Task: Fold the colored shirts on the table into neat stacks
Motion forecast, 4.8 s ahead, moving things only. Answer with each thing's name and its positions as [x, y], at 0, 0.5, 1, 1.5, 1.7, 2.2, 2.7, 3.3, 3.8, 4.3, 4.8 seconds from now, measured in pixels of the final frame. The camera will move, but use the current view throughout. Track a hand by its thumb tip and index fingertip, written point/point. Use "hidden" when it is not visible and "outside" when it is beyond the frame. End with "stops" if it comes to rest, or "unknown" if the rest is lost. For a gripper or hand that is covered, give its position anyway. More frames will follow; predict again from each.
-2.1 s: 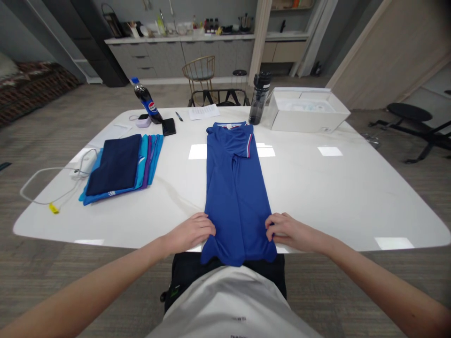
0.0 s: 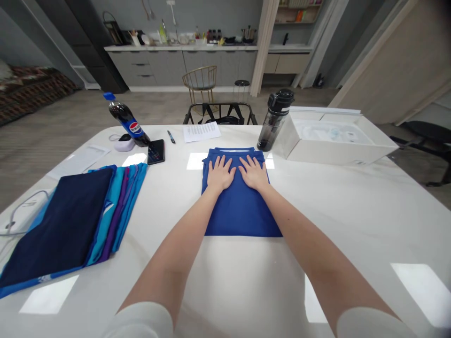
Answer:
royal blue shirt with striped trim: [240, 192] [238, 193] [238, 202] [237, 207] [238, 211] [245, 290] [245, 283] [276, 271] [399, 266] [431, 268] [431, 268]
left hand: [235, 167]/[233, 159] [239, 187]/[235, 176] [234, 215]/[232, 198] [215, 248]/[218, 226] [195, 251]/[206, 236] outside [201, 229]/[192, 216] [245, 207]/[239, 202] [346, 209]/[338, 204] [335, 219]/[333, 215] [164, 233]/[171, 225]
right hand: [240, 166]/[240, 158] [244, 177]/[245, 168] [247, 213]/[250, 197] [261, 246]/[262, 224] [279, 250]/[274, 238] outside [280, 231]/[283, 228] [311, 219]/[310, 221] [412, 215]/[414, 215] [387, 220]/[382, 215] [214, 233]/[214, 231]

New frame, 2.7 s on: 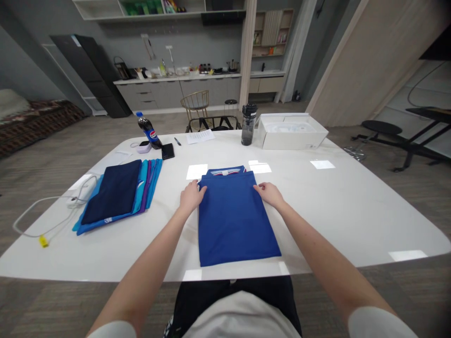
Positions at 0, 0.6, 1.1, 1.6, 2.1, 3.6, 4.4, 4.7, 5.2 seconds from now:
royal blue shirt with striped trim: [235, 216] [255, 212] [335, 203] [343, 194] stops
dark navy shirt: [114, 190] [114, 190] [114, 190] [114, 190] [114, 190] [232, 191] [228, 211] [226, 215] [222, 213]
left hand: [205, 188]/[199, 184] [233, 177]/[230, 176] [299, 172]/[295, 171] [288, 175]/[289, 174] [181, 193]/[185, 190] [258, 219]/[258, 224] [240, 182]/[235, 170] [223, 178]/[224, 177] [217, 172]/[213, 167]
right hand: [255, 186]/[259, 188] [276, 180]/[278, 183] [343, 173]/[346, 174] [321, 173]/[320, 172] [213, 191]/[213, 192] [256, 184]/[257, 180] [230, 217]/[229, 213] [235, 185]/[238, 184] [229, 181]/[229, 175]

